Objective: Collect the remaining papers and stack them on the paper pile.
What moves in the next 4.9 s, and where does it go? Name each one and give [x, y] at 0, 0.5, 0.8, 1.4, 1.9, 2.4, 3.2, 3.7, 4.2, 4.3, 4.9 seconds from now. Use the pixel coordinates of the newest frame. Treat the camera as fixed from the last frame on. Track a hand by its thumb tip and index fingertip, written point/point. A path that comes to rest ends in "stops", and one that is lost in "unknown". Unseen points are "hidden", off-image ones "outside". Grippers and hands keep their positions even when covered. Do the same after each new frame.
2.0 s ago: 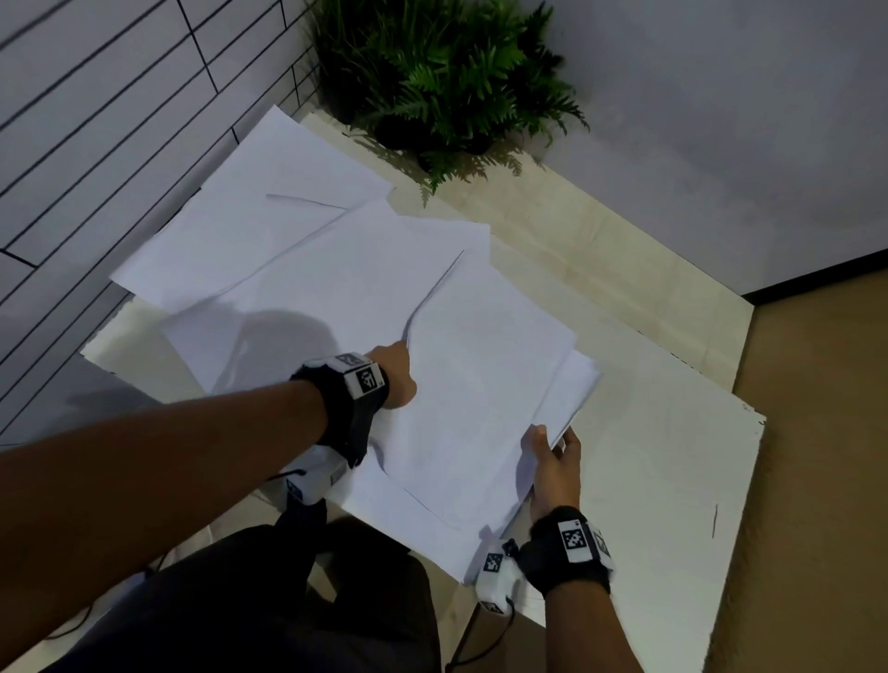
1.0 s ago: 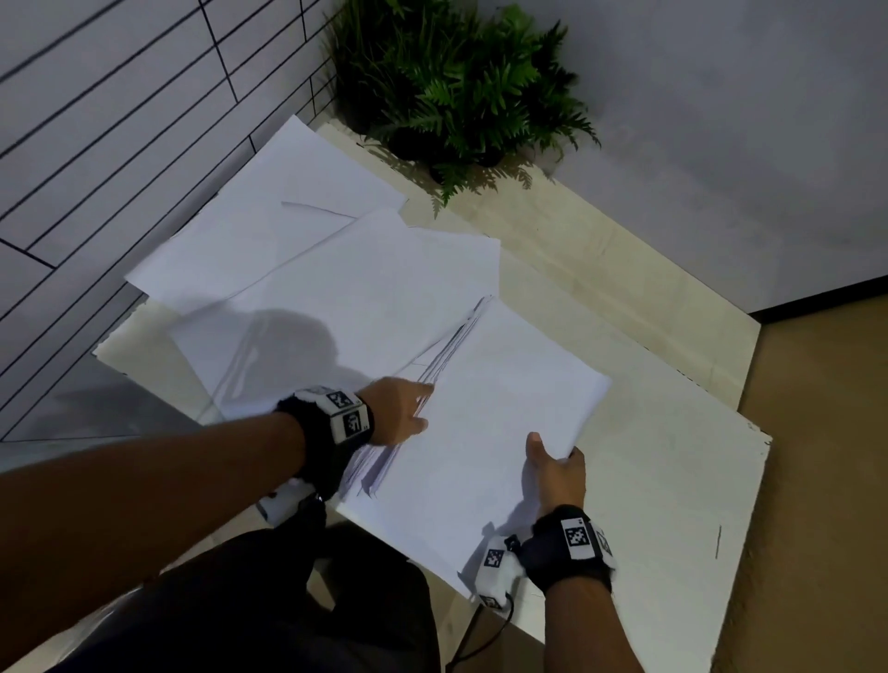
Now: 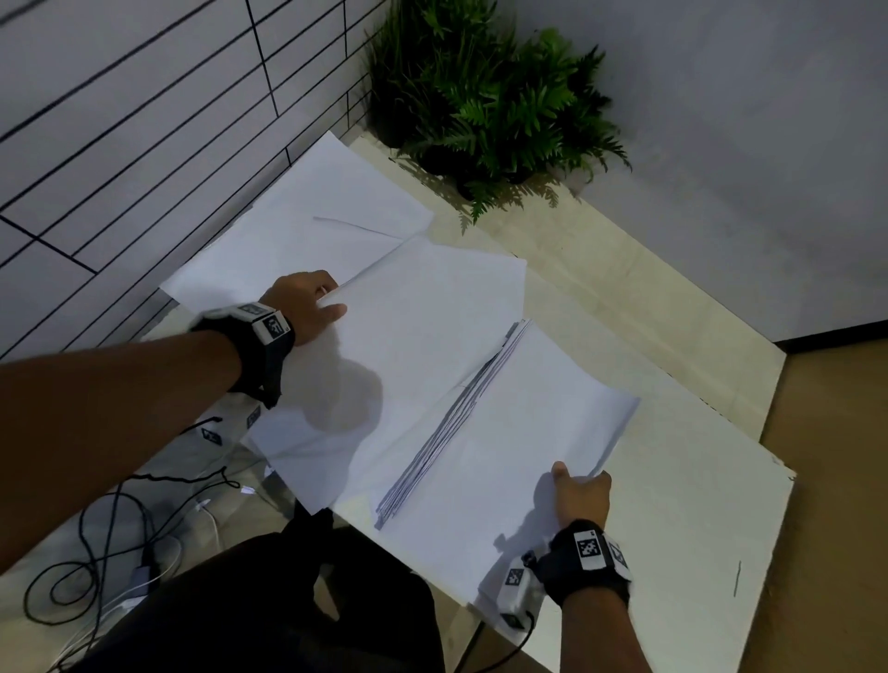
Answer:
white paper pile: [506, 461] [509, 462] [499, 458] [489, 467] [492, 485] [506, 492] stops
white paper sheets: [388, 361] [426, 320] [490, 437] hidden hidden hidden hidden hidden hidden hidden hidden
bunch of white paper sheets: [294, 233] [294, 233] [294, 233] [294, 233] [294, 233] [353, 283] [364, 272] [348, 280] [358, 271] [369, 249] [412, 212]
left hand: [341, 306]/[333, 293] [359, 264]/[365, 266] [444, 360]/[447, 359] [435, 404]/[442, 392] [446, 411]/[457, 389] [404, 346]/[414, 302] [286, 230]/[266, 230] [299, 282]/[251, 229] [300, 248]/[292, 227] [300, 229]/[298, 220] [330, 179]/[339, 168]
right hand: [559, 465]/[591, 476] [559, 467]/[592, 478] [573, 447]/[572, 458] [557, 443]/[565, 456] [560, 456]/[564, 466] [577, 470]/[590, 479] stops

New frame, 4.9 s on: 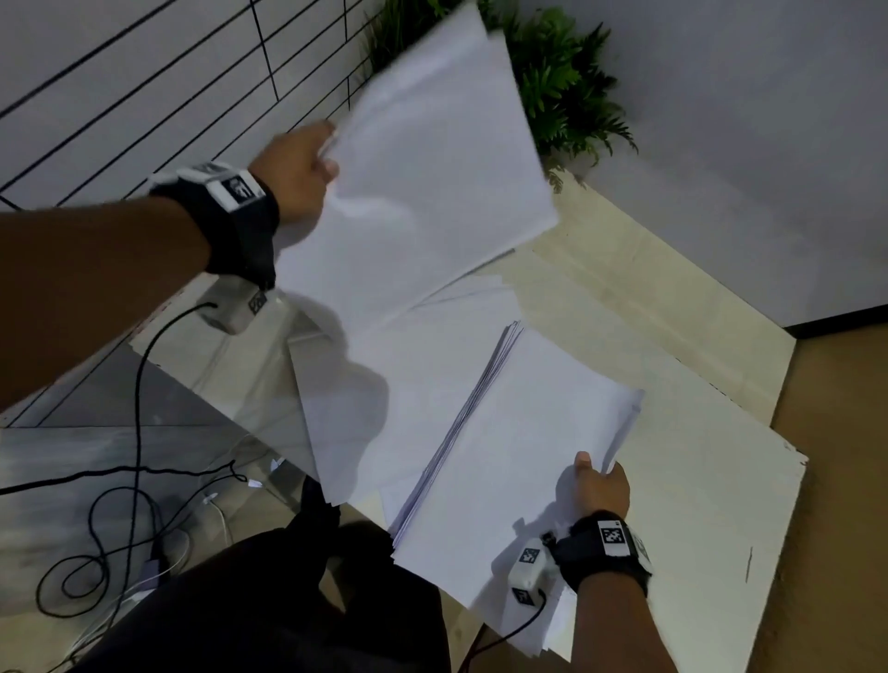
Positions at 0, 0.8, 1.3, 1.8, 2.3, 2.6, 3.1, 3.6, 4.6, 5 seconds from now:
white paper pile: [516, 479] [516, 489] [517, 496] [514, 484] [515, 485] [515, 481] [514, 480] [513, 480] [476, 453] [495, 457]
bunch of white paper sheets: [416, 187] [405, 390] [414, 400] [400, 379] [404, 386] [397, 377] [386, 361] [368, 255] [471, 447] hidden
single white paper sheet: hidden hidden hidden hidden hidden hidden hidden [406, 347] [406, 347] [373, 292]
left hand: [332, 160]/[341, 149] [388, 342]/[382, 313] [407, 353]/[394, 330] [397, 316]/[391, 284] [398, 332]/[390, 303] [386, 324]/[375, 299] [382, 296]/[379, 282] [315, 205]/[312, 193] [448, 398]/[430, 370] [345, 366]/[300, 321]
right hand: [582, 453]/[604, 464] [583, 455]/[601, 465] [582, 453]/[606, 465] [584, 454]/[609, 466] [585, 453]/[614, 467] [583, 452]/[613, 466] [585, 454]/[609, 467] [586, 456]/[599, 465] [567, 410]/[560, 424] [583, 435]/[584, 440]

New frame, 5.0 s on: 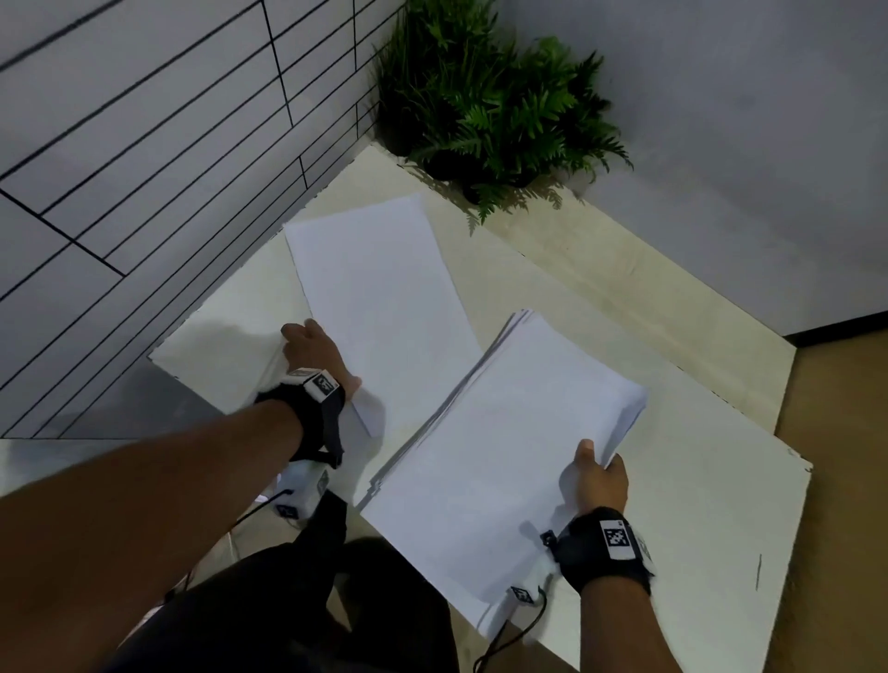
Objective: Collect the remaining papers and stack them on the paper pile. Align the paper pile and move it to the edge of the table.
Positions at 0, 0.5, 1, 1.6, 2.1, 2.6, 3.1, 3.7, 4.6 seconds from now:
white paper pile: [502, 465] [482, 457] [479, 461] [494, 440] [489, 432] [461, 472] [457, 481] [460, 463] [564, 259]
single white paper sheet: [382, 305] [415, 284] [474, 271] [496, 437] hidden hidden hidden hidden hidden
left hand: [355, 377]/[312, 333] [368, 355]/[357, 339] [406, 283]/[411, 244] [417, 420]/[443, 386] [409, 479]/[416, 437] [454, 339]/[438, 294] [456, 361]/[455, 330] [437, 374]/[411, 331] [470, 256]/[466, 227]
right hand: [588, 442]/[589, 448] [553, 439]/[573, 442] [569, 421]/[569, 432] [572, 420]/[582, 429] [573, 423]/[568, 430] [541, 423]/[535, 424] [545, 377]/[562, 353] [556, 408]/[573, 402] [650, 323]/[648, 301]

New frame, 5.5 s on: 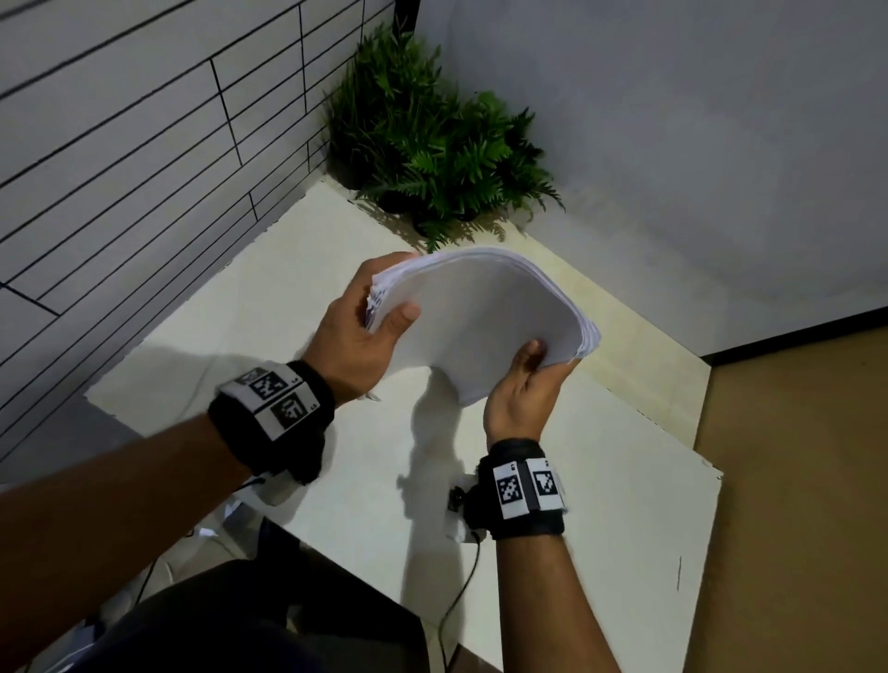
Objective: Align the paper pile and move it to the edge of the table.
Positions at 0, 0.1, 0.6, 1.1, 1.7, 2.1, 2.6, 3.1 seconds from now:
white paper pile: [475, 319] [477, 321] [469, 299] [471, 307] [518, 363] [598, 479] [622, 597] [633, 592]
left hand: [422, 298]/[411, 241] [428, 290]/[406, 210] [440, 238]/[443, 238] [420, 277]/[405, 230] [467, 313]/[468, 285] [556, 471]/[549, 440] [578, 571]/[545, 532] [578, 596]/[560, 587]
right hand: [539, 339]/[555, 318] [554, 326]/[572, 316] [525, 294]/[543, 293] [527, 318]/[545, 304] [598, 377]/[584, 379] [686, 519]/[660, 506] [687, 643]/[692, 636] [681, 629]/[692, 629]

